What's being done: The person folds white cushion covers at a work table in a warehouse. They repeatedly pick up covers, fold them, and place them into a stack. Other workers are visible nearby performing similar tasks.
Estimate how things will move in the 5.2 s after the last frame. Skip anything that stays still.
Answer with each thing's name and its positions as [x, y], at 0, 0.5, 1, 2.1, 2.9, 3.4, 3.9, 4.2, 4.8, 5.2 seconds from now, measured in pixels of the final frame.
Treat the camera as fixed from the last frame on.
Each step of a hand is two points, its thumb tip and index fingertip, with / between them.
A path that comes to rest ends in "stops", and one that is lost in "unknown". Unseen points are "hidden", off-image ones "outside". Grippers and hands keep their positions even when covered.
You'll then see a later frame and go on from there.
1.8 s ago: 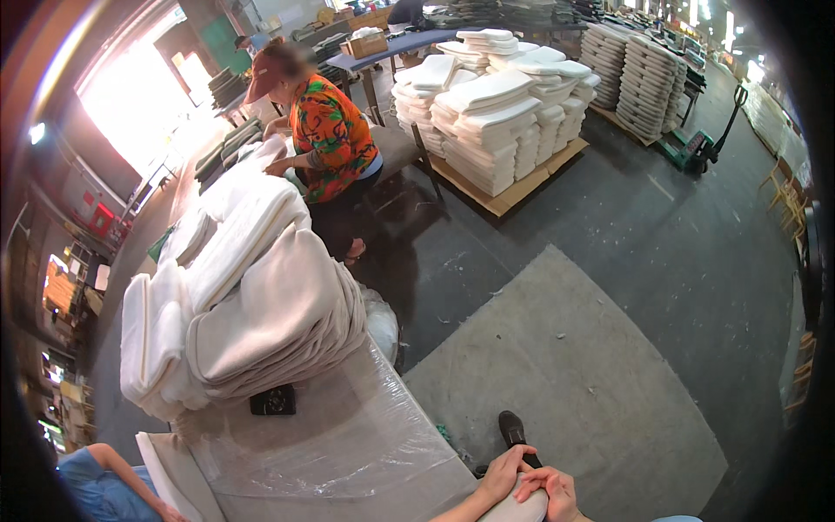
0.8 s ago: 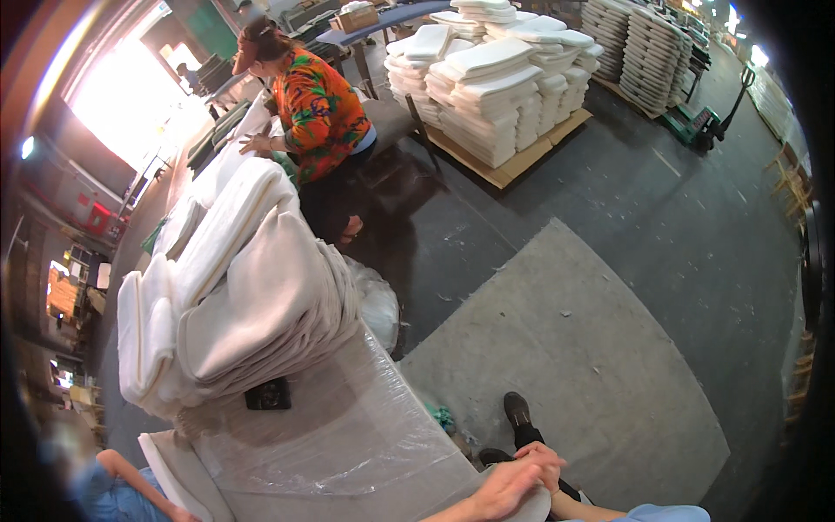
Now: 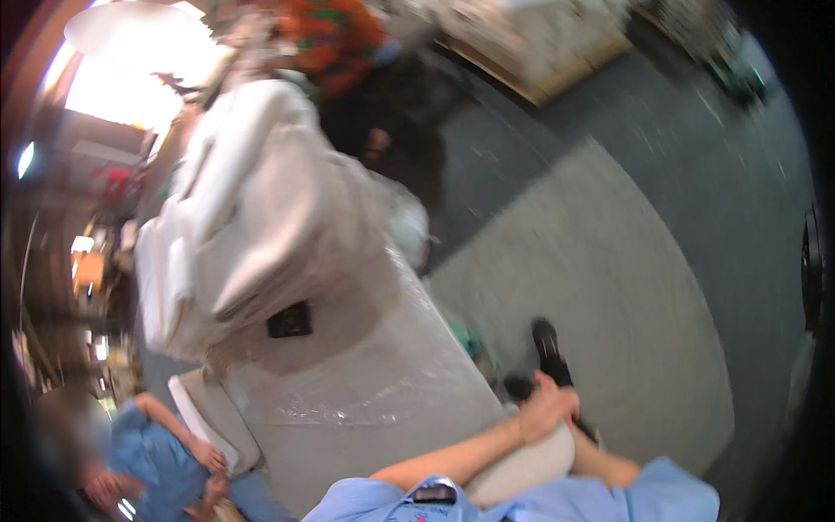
padded panel in light gray fabric cover: [528, 470] [506, 474] [508, 469] [436, 485] [354, 431] [452, 465] [471, 448] [469, 448] [462, 448] [482, 442]
left hand: [572, 406]/[570, 413] [552, 390]/[553, 409] [510, 381]/[518, 373] [351, 490]/[374, 475] [329, 422]/[349, 398] [451, 441]/[460, 428] [523, 354]/[523, 358] [545, 392]/[521, 381] [526, 380]/[520, 380] [526, 370]/[523, 373]
right hand: [548, 379]/[538, 373] [606, 394]/[587, 383] [557, 391]/[528, 394] [494, 508]/[439, 485] [420, 500]/[400, 448] [490, 436]/[483, 417] [517, 400]/[508, 396] [525, 393]/[511, 396] [521, 379]/[508, 388] [529, 377]/[517, 385]

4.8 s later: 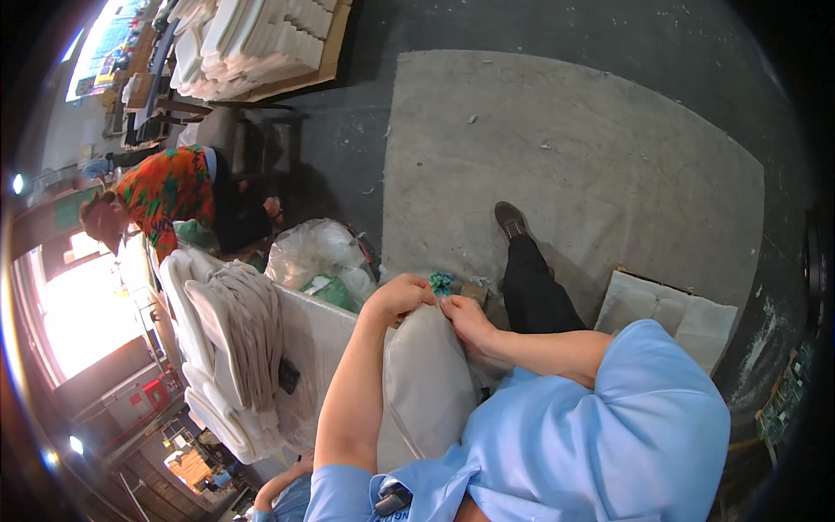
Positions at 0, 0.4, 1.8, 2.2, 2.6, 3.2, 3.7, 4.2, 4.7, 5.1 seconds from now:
padded panel in light gray fabric cover: [424, 389] [441, 373] [483, 356] [459, 366] [448, 360] [443, 355] [465, 365] [451, 377] [468, 379] [469, 378]
left hand: [433, 299]/[430, 303] [434, 290]/[433, 293] [456, 295]/[456, 305] [443, 298]/[444, 309] [444, 295]/[448, 298] [360, 298]/[385, 282] [437, 384]/[426, 375] [406, 384]/[409, 382] [430, 398]/[440, 401] [433, 410]/[448, 411]
right hand: [439, 299]/[435, 313] [447, 291]/[441, 305] [456, 296]/[456, 303] [458, 272]/[462, 289] [426, 272]/[423, 303] [429, 255]/[428, 286] [427, 288]/[416, 299] [387, 317]/[396, 327] [398, 358]/[402, 342] [396, 349]/[402, 340]

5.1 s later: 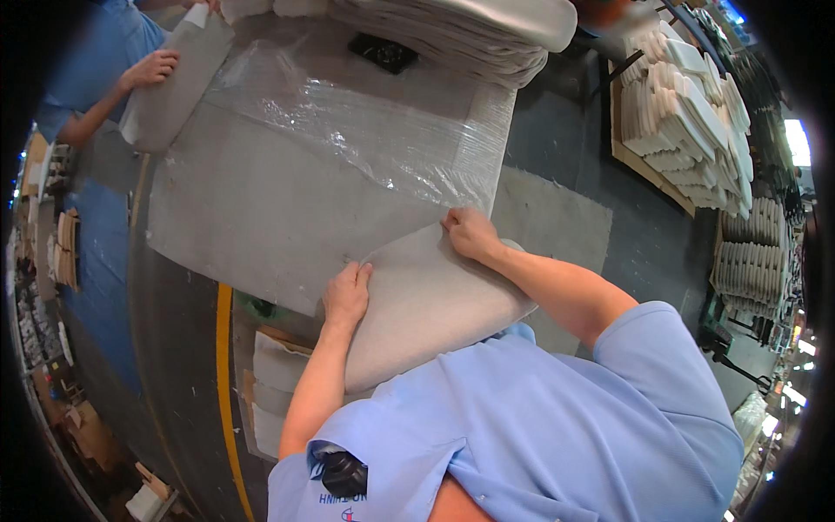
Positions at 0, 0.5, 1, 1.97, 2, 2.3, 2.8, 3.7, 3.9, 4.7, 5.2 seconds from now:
padded panel in light gray fabric cover: [424, 307] [423, 303] [428, 299] [427, 276] [428, 275] [422, 271] [415, 273] [403, 284] [411, 280] [422, 289] [458, 139]
left hand: [368, 264]/[359, 278] [366, 267]/[355, 281] [355, 273]/[349, 286] [396, 252]/[384, 251] [397, 249]/[388, 249] [391, 241]/[385, 246] [387, 238]/[378, 243] [406, 314]/[407, 294] [413, 304]/[408, 279] [342, 311]/[327, 305] [373, 315]/[348, 267]
right hand: [444, 221]/[447, 224] [443, 217]/[450, 220] [465, 221]/[473, 223] [425, 240]/[431, 227] [425, 239]/[433, 228] [419, 230]/[428, 229] [409, 243]/[424, 231] [445, 285]/[430, 278] [441, 287]/[425, 273] [526, 256]/[517, 248] [582, 235]/[556, 156]

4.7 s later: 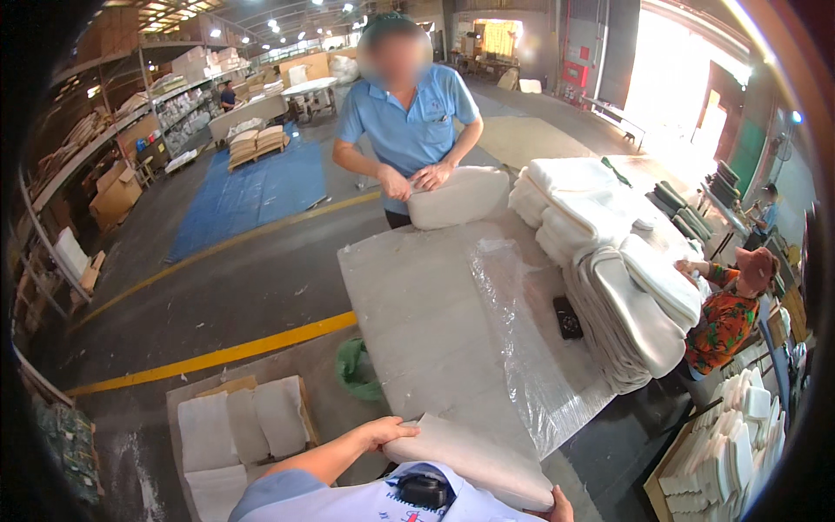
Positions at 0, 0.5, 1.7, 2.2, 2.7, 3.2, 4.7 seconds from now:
padded panel in light gray fabric cover: [472, 462] [582, 387] [462, 475] [469, 467] [465, 471] [467, 465] [458, 481]
left hand: [423, 428]/[402, 419] [455, 442]/[463, 409] [450, 433]/[446, 430] [462, 428]/[451, 428] [459, 427]/[447, 427] [429, 421]/[424, 414] [390, 443]/[367, 447]
right hand: [548, 487]/[541, 485] [607, 452]/[615, 420] [505, 452]/[502, 436] [505, 435]/[505, 434] [502, 434]/[503, 438] [518, 439]/[523, 430] [539, 468]/[536, 485]

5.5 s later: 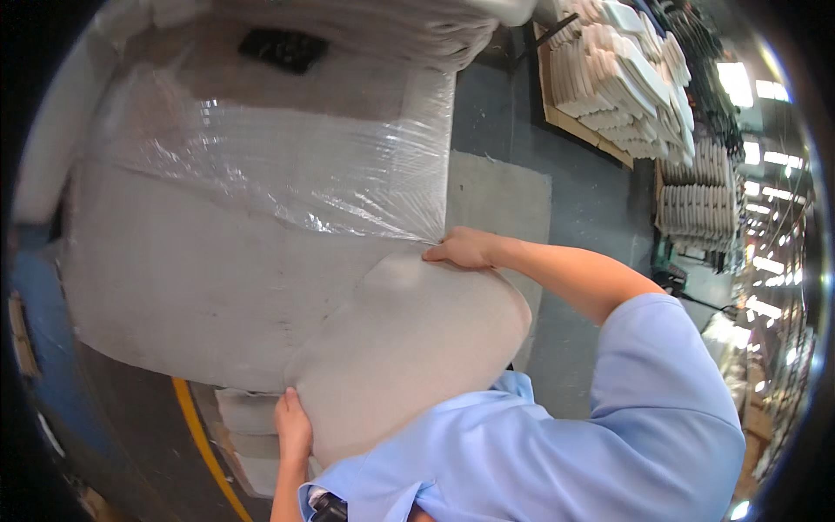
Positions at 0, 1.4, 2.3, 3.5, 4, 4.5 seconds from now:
padded panel in light gray fabric cover: [407, 352] [359, 327] [341, 300] [327, 305] [381, 291] [414, 287]
left hand: [287, 388]/[299, 395] [269, 416]/[228, 397] [339, 339]/[291, 320] [292, 407]/[258, 388] [410, 416]/[375, 381] [402, 353]/[397, 312]
right hand: [422, 255]/[435, 263] [446, 202]/[418, 193] [362, 248]/[382, 179] [426, 147]/[406, 164] [459, 98]/[402, 89] [435, 152]/[430, 122]

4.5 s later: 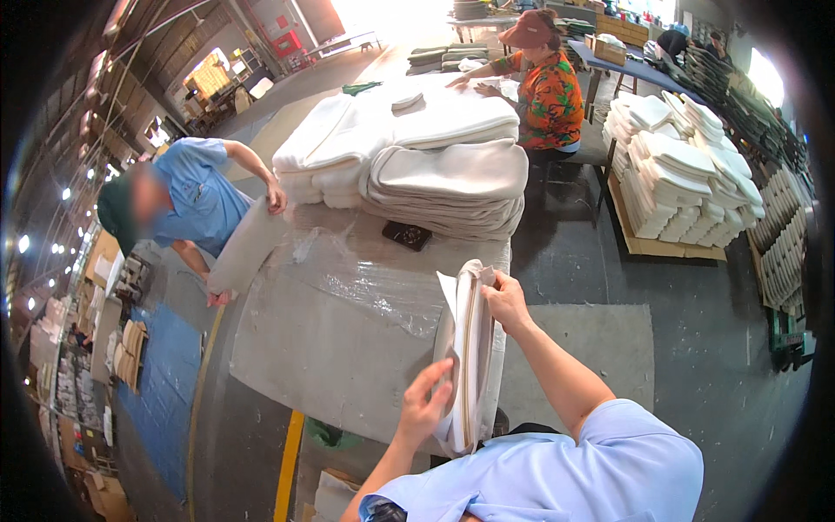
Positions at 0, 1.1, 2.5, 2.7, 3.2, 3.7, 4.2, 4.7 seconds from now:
padded panel in light gray fabric cover: [465, 359] [460, 356] [426, 355] [420, 366] [409, 366] [417, 371] [423, 376] [428, 367]
left hand: [448, 387]/[448, 364] [457, 275]/[456, 275] [420, 456]/[420, 435] [382, 443]/[387, 420] [293, 323]/[314, 317] [341, 311]/[348, 301] [342, 319]/[351, 315] [348, 310]/[348, 311]
right hand: [477, 287]/[477, 273] [459, 308]/[468, 311] [422, 256]/[426, 259] [440, 255]/[449, 261] [500, 401]/[505, 395] [448, 381]/[449, 383] [360, 316]/[349, 301] [352, 303]/[350, 297]

